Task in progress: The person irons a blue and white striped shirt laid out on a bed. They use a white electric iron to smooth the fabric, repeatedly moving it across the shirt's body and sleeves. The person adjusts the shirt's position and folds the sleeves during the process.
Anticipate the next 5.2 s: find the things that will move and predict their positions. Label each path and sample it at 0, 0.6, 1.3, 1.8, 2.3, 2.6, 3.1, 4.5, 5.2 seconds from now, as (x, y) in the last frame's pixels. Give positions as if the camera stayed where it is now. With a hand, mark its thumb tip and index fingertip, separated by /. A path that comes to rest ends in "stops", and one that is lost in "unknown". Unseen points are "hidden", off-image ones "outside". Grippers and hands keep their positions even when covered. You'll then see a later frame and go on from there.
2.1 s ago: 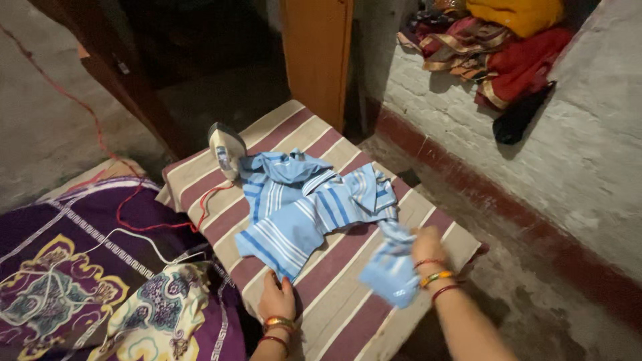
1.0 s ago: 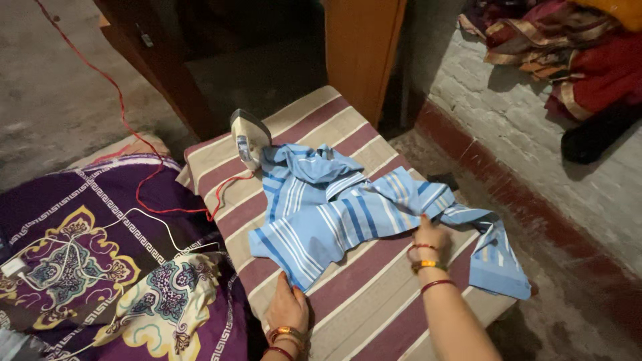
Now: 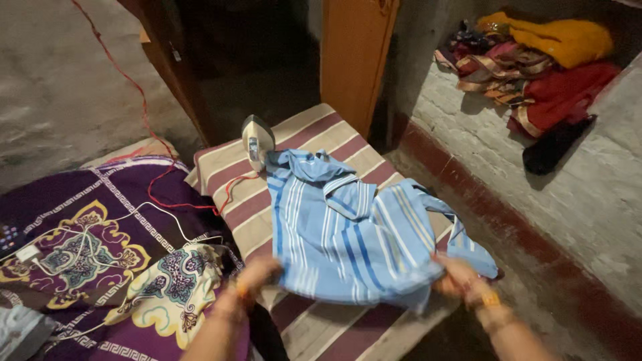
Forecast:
blue and white striped shirt: (351, 231) (329, 149) (348, 230) (353, 237) (357, 237) (353, 237) (354, 234) (354, 223) (353, 228)
left hand: (276, 253)/(279, 251) (217, 188)/(226, 189) (273, 336)/(272, 316) (283, 324)/(287, 320) (311, 300)/(302, 275) (311, 297)/(302, 274) (313, 304)/(307, 281) (321, 325)/(324, 320) (326, 338)/(327, 329)
right hand: (432, 252)/(425, 256) (440, 191)/(436, 185) (439, 298)/(434, 297) (437, 307)/(434, 309) (475, 287)/(479, 288) (467, 299)/(475, 304) (373, 336)/(375, 315) (366, 280)/(357, 281) (385, 326)/(383, 329)

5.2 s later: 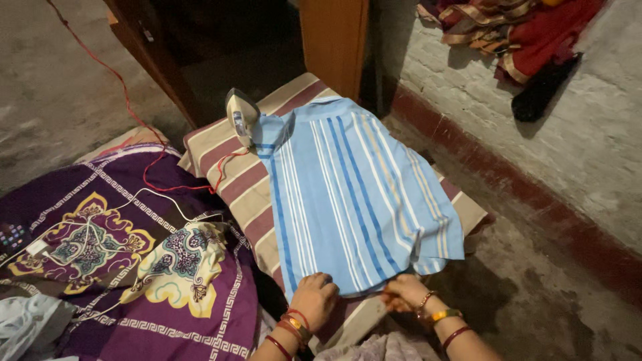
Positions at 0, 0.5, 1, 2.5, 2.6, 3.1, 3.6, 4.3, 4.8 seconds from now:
white electric iron with red cord: (242, 118) (242, 118) (242, 118) (242, 118) (242, 118) (242, 118) (245, 117) (177, 93) (305, 205)
left hand: (335, 299)/(336, 291) (384, 292)/(386, 270) (389, 290)/(386, 285) (316, 259)/(302, 240) (316, 260)/(303, 244) (310, 252)/(301, 237) (318, 261)/(308, 248) (313, 256)/(304, 240) (290, 242)/(279, 230)
right hand: (391, 285)/(390, 288) (406, 273)/(408, 269) (397, 298)/(395, 292) (364, 243)/(371, 220) (362, 243)/(368, 222) (276, 168)/(282, 148) (246, 144)/(251, 136) (205, 126)/(199, 114) (324, 195)/(319, 201)

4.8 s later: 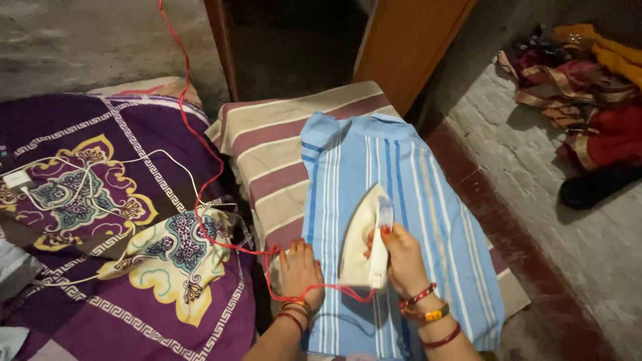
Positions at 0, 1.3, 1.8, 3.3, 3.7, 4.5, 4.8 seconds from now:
white electric iron with red cord: (367, 241) (328, 226) (358, 247) (355, 175) (356, 171) (342, 167) (373, 211)
left hand: (317, 263)/(307, 244) (305, 266)/(300, 246) (314, 267)/(309, 246) (315, 253)/(313, 247) (315, 249)/(314, 241) (319, 266)/(314, 251) (315, 273)/(311, 252)
right hand: (383, 231)/(373, 234) (325, 199)/(324, 209) (362, 218)/(359, 226) (353, 157)/(358, 164) (359, 156)/(363, 165) (335, 154)/(339, 159) (358, 200)/(364, 196)

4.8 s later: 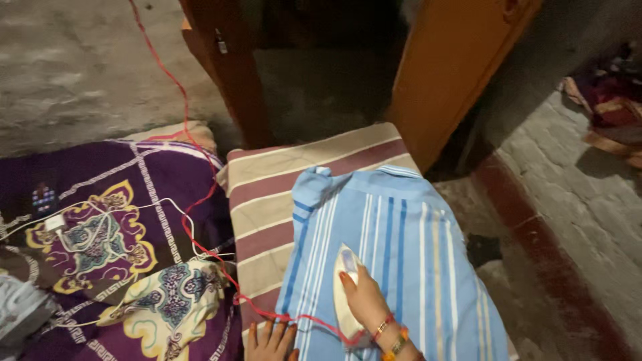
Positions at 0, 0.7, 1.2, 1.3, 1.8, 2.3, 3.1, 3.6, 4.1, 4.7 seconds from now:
white electric iron with red cord: (352, 294) (390, 322) (419, 283) (418, 293) (419, 284) (386, 263) (388, 249) (352, 225) (331, 250) (325, 273)
right hand: (343, 271)/(355, 264) (387, 300)/(397, 288) (420, 262)/(427, 260) (418, 274)/(427, 267) (419, 263)/(423, 267) (389, 244)/(393, 248) (388, 228)/(393, 234) (351, 205)/(358, 213) (330, 229)/(339, 232) (321, 252)/(332, 248)

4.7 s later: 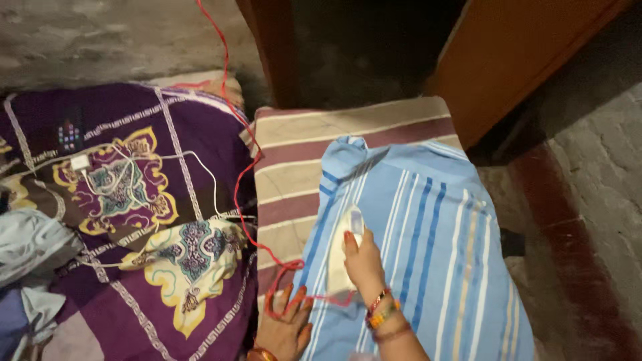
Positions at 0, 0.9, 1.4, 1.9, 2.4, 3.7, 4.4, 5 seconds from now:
white electric iron with red cord: (347, 252) (345, 269) outside outside outside outside outside outside
left hand: (308, 327)/(309, 300) (304, 317)/(305, 293) (291, 339)/(295, 312) outside/(268, 345) outside/(317, 342) outside/(367, 342) outside/(370, 343) outside/(372, 347)
right hand: (346, 231)/(356, 227) (344, 247)/(356, 247) outside outside outside outside outside outside

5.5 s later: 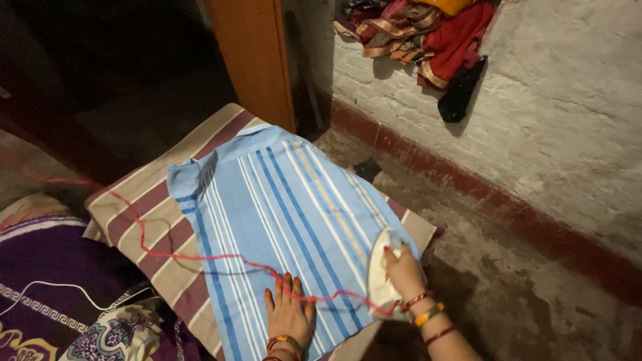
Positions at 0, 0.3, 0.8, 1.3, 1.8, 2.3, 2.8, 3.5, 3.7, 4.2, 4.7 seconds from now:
white electric iron with red cord: (387, 272) (356, 255) (381, 259) (401, 272) (396, 263) (352, 231) (381, 254) (394, 259) (392, 249) (346, 250) (344, 258)
right hand: (384, 247)/(392, 249) (350, 233)/(358, 230) (379, 233)/(389, 233) (405, 248)/(409, 250) (394, 236)/(398, 242) (346, 209)/(355, 212) (380, 230)/(388, 234) (395, 234)/(401, 236) (393, 224)/(401, 227) (341, 226)/(347, 232) (338, 238)/(346, 239)

